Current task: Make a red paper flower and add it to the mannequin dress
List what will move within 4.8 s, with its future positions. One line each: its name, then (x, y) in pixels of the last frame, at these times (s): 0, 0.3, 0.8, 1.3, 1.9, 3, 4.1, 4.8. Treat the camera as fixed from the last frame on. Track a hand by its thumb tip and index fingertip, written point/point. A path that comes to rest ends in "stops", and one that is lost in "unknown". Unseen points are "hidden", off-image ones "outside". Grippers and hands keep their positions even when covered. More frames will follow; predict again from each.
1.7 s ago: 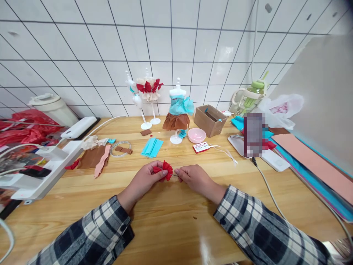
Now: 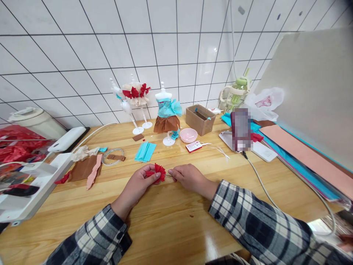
metal tweezers: (169, 175) (169, 175) (169, 175) (169, 175) (169, 177) (180, 164) (175, 168) (178, 166)
left hand: (162, 174)/(161, 172) (162, 174)/(160, 171) (161, 173)/(160, 171) (162, 174)/(161, 173) (161, 174)/(161, 173) (160, 171)/(159, 168) (160, 171)/(159, 167) (168, 179)/(166, 171)
right hand: (169, 171)/(174, 182) (169, 170)/(175, 182) (170, 170)/(175, 182) (169, 171)/(175, 182) (169, 172)/(176, 183) (169, 170)/(170, 172) (167, 172)/(169, 175) (170, 175)/(171, 175)

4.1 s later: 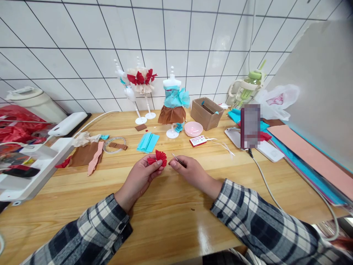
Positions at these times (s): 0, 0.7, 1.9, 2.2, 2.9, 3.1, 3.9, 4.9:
metal tweezers: (178, 160) (182, 160) (171, 165) stops
left hand: (163, 162)/(162, 158) (170, 171)/(168, 163) (163, 165)/(162, 158) (164, 165)/(162, 159) (163, 164)/(162, 159) (163, 164)/(162, 159) (164, 165)/(163, 160) (162, 164)/(160, 160)
right hand: (171, 164)/(171, 167) (172, 167)/(173, 168) (172, 164)/(174, 176) (170, 166)/(175, 177) (170, 165)/(176, 177) (171, 165)/(175, 177) (170, 166)/(176, 179) (170, 167)/(174, 177)

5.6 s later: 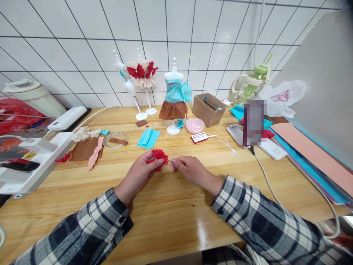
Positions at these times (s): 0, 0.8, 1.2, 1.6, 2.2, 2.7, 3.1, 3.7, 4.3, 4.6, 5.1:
metal tweezers: (171, 162) (171, 164) (171, 164) (171, 165) (171, 165) (170, 166) (171, 166) (171, 167) (180, 161) stops
right hand: (171, 161)/(175, 173) (170, 163)/(177, 175) (171, 161)/(176, 174) (171, 162)/(176, 175) (170, 164)/(177, 177) (170, 165)/(178, 177) (170, 163)/(177, 176) (170, 165)/(177, 177) (169, 168)/(172, 168) (171, 168)/(173, 170) (172, 165)/(174, 167)

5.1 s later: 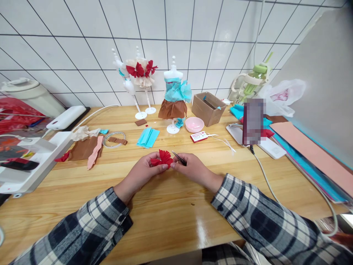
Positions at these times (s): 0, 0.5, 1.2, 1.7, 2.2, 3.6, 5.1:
red paper flower: (163, 159) (159, 155) (159, 158) (159, 158) (158, 158) (159, 158) (169, 163)
metal tweezers: (180, 158) (171, 161) (171, 164) (170, 165) (170, 163) (170, 165) (184, 159)
left hand: (169, 166)/(169, 157) (164, 160)/(162, 153) (165, 160)/(162, 154) (165, 160)/(162, 155) (164, 159)/(162, 155) (164, 159)/(162, 154) (171, 167)/(170, 162)
right hand: (171, 164)/(173, 166) (172, 160)/(174, 172) (170, 163)/(173, 174) (170, 164)/(176, 175) (171, 162)/(176, 174) (169, 165)/(177, 177) (176, 164)/(174, 163)

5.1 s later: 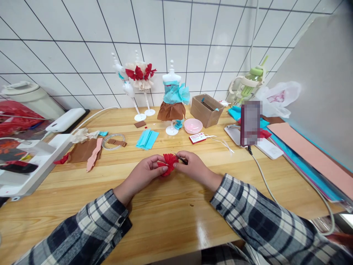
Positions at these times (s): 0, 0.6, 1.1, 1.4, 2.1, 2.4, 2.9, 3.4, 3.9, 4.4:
red paper flower: (168, 164) (166, 163) (164, 168) (168, 166) (169, 170) (166, 162) (165, 161) (159, 156) stops
metal tweezers: (183, 160) (181, 159) (180, 163) (180, 161) (180, 156) (180, 156) (177, 157) (171, 160) (172, 161) (171, 164)
left hand: (170, 168)/(169, 163) (170, 173)/(170, 162) (169, 177)/(169, 153) (170, 174)/(169, 154) (172, 173)/(172, 172) (169, 164)/(170, 161) (167, 162)/(169, 158) (161, 157)/(162, 152) stops
right hand: (175, 165)/(173, 164) (175, 164)/(174, 166) (170, 167)/(169, 163) (172, 164)/(172, 161) (174, 162)/(173, 159) (170, 164)/(173, 163) (168, 164)/(168, 165) (174, 156)/(174, 172) (174, 157)/(176, 173) (172, 159)/(175, 175)

